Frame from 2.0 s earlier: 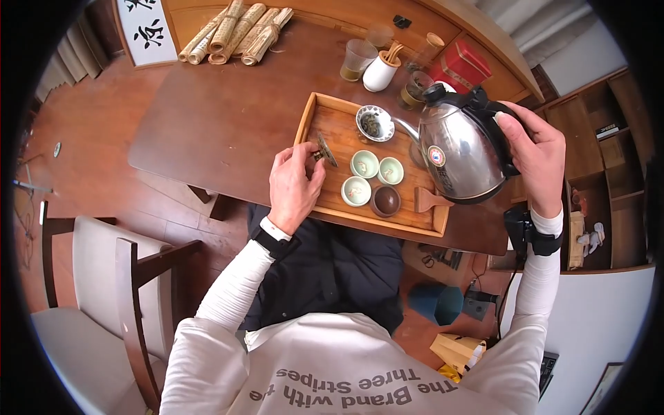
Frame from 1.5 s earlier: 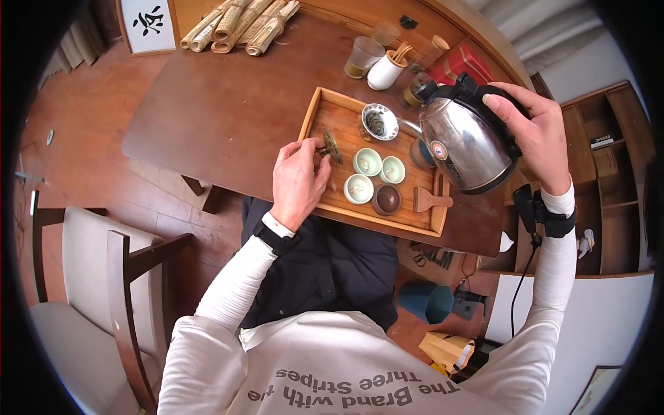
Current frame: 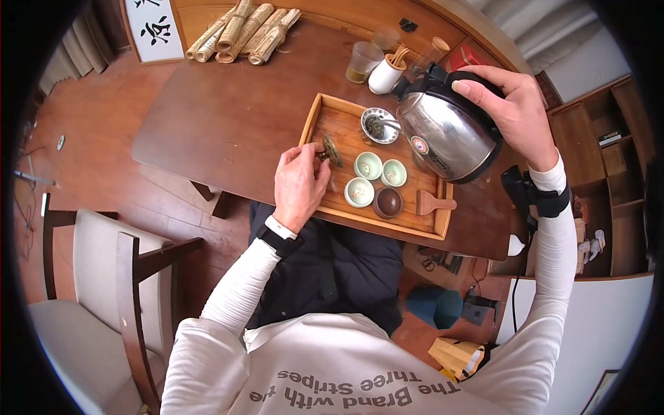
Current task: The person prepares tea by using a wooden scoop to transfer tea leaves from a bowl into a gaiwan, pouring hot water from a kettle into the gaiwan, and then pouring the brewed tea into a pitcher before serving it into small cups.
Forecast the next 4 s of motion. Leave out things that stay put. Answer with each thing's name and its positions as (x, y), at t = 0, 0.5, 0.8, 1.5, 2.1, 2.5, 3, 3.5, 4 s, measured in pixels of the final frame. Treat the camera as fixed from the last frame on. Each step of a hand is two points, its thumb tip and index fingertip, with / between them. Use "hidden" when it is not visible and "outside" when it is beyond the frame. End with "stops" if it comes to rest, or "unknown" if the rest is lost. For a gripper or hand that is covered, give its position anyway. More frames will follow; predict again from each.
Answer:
stainless steel kettle: (448, 130) (474, 143) (500, 191) (497, 234) (504, 232) stops
patterned gaiwan lid with red knob: (331, 150) (329, 148) (372, 123) (383, 128) (378, 123) (378, 123) (378, 123) (383, 122) (491, 168)
patterned gaiwan bowl: (379, 127) (379, 127) (379, 127) (379, 127) (379, 127) (379, 127) (376, 129) (380, 128) (479, 169)
left hand: (325, 162)/(321, 148) (328, 158)/(323, 146) (371, 119)/(366, 111) (389, 125)/(382, 117) (338, 169)/(339, 145) (333, 177)/(334, 158) (334, 178)/(336, 161) (331, 182)/(331, 163) (348, 168)/(345, 146)
right hand: (461, 86)/(459, 78) (521, 127)/(514, 118) (558, 214)/(540, 213) (516, 261)/(507, 261) (449, 193)/(464, 178) (375, 144)/(390, 119) (370, 147)/(387, 116) (375, 138)/(393, 119) (479, 183)/(501, 170)

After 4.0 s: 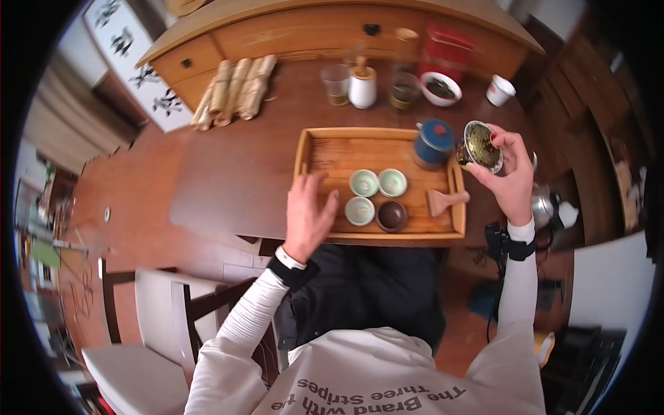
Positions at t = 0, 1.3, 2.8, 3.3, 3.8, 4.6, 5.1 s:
patterned gaiwan lid with red knob: (482, 145) hidden hidden hidden hidden (474, 115) (505, 144)
patterned gaiwan bowl: (472, 150) (436, 135) hidden hidden hidden (469, 122) (499, 150)
blue pitcher lid: (437, 134) (344, 140) hidden (321, 179) (355, 160) (412, 129) (442, 135)
left hand: (335, 193)/(326, 174) (340, 141)/(335, 136) unknown
right hand: (468, 168)/(489, 144) (448, 140)/(436, 124) (431, 128)/(424, 125) (433, 129)/(424, 124) (429, 127)/(424, 125) (471, 135)/(477, 109) (495, 167)/(517, 146)

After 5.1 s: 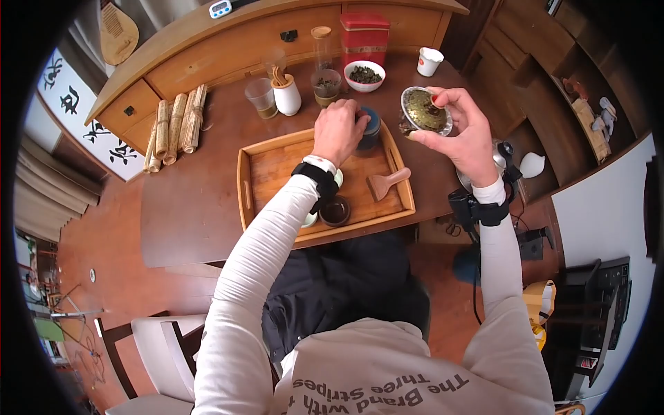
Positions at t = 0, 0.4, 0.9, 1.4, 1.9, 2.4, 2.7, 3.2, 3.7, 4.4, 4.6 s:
stainless steel kettle: (501, 166) (501, 166) (501, 166) (501, 166) (501, 166) (476, 160) (474, 165) (415, 151) (354, 153) (299, 140) (299, 134)
patterned gaiwan lid with red knob: (425, 110) (349, 99) (288, 142) (297, 145) (297, 145) (297, 145) (297, 145) (299, 143) (261, 172) (263, 194) (262, 194)
patterned gaiwan bowl: (418, 117) (349, 107) (287, 149) (298, 149) stops
left hand: (366, 118)/(357, 113) (308, 127)/(301, 117) (256, 204)/(250, 191) (257, 205)/(252, 190) (259, 204)/(253, 191) (260, 205)/(254, 191) (268, 183)/(260, 167) (298, 144)/(291, 137) (258, 173)/(250, 166) (261, 198)/(252, 190) (261, 198)/(252, 190)
right hand: (415, 135)/(434, 108) (335, 130)/(356, 94) (282, 164)/(286, 138) (298, 167)/(297, 136) (534, 179)/(531, 175) (507, 184)/(492, 189) (513, 177)/(501, 188) (487, 142)/(485, 165) (395, 111)/(398, 124) (289, 99)/(312, 101) (283, 92)/(307, 94)

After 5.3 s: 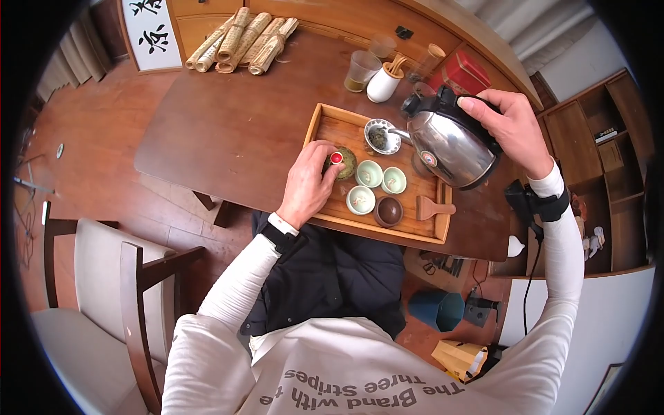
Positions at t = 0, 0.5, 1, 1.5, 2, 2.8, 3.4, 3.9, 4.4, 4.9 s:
stainless steel kettle: (451, 141) (451, 141) (453, 145) (502, 172) (513, 228) (497, 231) stops
patterned gaiwan lid with red knob: (341, 162) (341, 162) (341, 162) (360, 143) (384, 134) (380, 134) (380, 134) (381, 135) (459, 133) (490, 154)
patterned gaiwan bowl: (382, 137) (382, 137) (382, 137) (382, 137) (382, 137) (382, 137) (382, 137) (381, 141) (458, 139) (487, 161)
left hand: (340, 166)/(334, 153) (340, 165)/(334, 152) (340, 164)/(336, 151) (365, 144)/(358, 132) (390, 137)/(384, 125) (366, 133)/(359, 117) (328, 177)/(335, 165) (327, 179)/(335, 164) (376, 162)/(378, 145) (453, 150)/(447, 142)
right hand: (462, 103)/(464, 111) (459, 104)/(460, 112) (468, 109)/(465, 115) (555, 182)/(541, 184) (539, 248)/(526, 254) (529, 263)/(525, 259) (378, 155)/(391, 130) (374, 149)/(392, 130) (451, 149)/(473, 134) (487, 170)/(501, 152)

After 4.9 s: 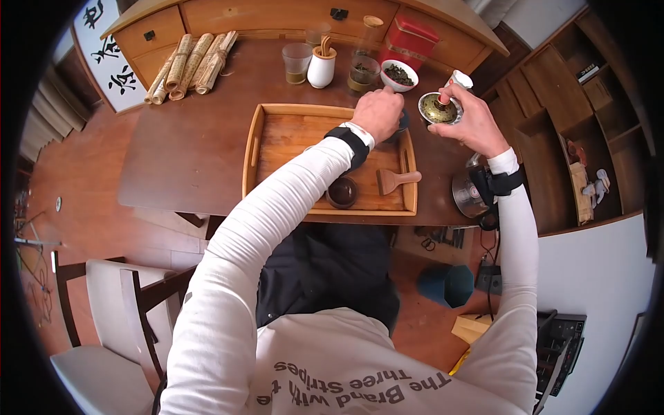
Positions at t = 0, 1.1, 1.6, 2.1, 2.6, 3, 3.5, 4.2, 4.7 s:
patterned gaiwan lid with red knob: (440, 107) hidden hidden hidden hidden hidden (435, 112) (470, 132) (406, 72)
patterned gaiwan bowl: (437, 114) (393, 109) hidden hidden hidden hidden (432, 123) (456, 137) (388, 81)
blue pitcher lid: (400, 118) (271, 159) (268, 159) (267, 160) (269, 159) (269, 160) (334, 122) (400, 116) (399, 116)
left hand: (399, 114)/(392, 107) (263, 161)/(259, 154) (262, 161)/(257, 156) (262, 161)/(256, 156) (263, 162)/(258, 155) (263, 162)/(257, 155) (327, 120)/(320, 114) (400, 113)/(392, 108) (394, 121)/(391, 104)
right hand: (437, 124)/(448, 101) (410, 118)/(393, 108) (408, 110)/(390, 102) (410, 106)/(391, 97) (409, 108)/(392, 98) (402, 113)/(386, 105) (434, 132)/(442, 107) (461, 152)/(483, 134) (395, 97)/(421, 69)

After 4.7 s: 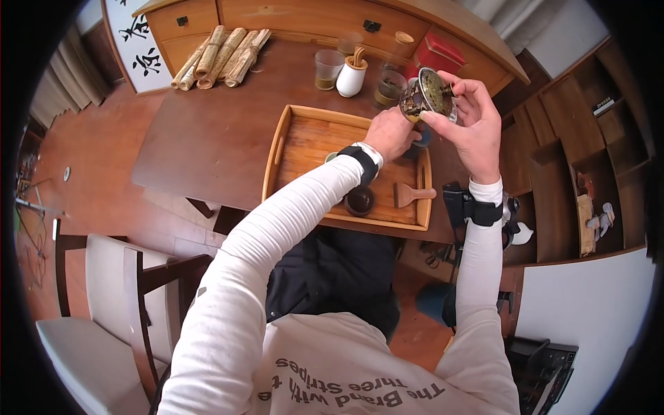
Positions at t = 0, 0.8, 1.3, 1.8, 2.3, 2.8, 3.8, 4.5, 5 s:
patterned gaiwan lid with red knob: (437, 93) (340, 113) (341, 124) stops
patterned gaiwan bowl: (419, 100) (339, 119) (340, 130) stops
left hand: (417, 138)/(416, 121) (291, 144)/(292, 141) (292, 158)/(295, 153) stops
right hand: (426, 116)/(452, 92) (331, 129)/(349, 110) (333, 141)/(349, 120) (338, 134)/(353, 119) (461, 215)/(458, 213) (454, 212)/(457, 205) (402, 144)/(419, 123) stops

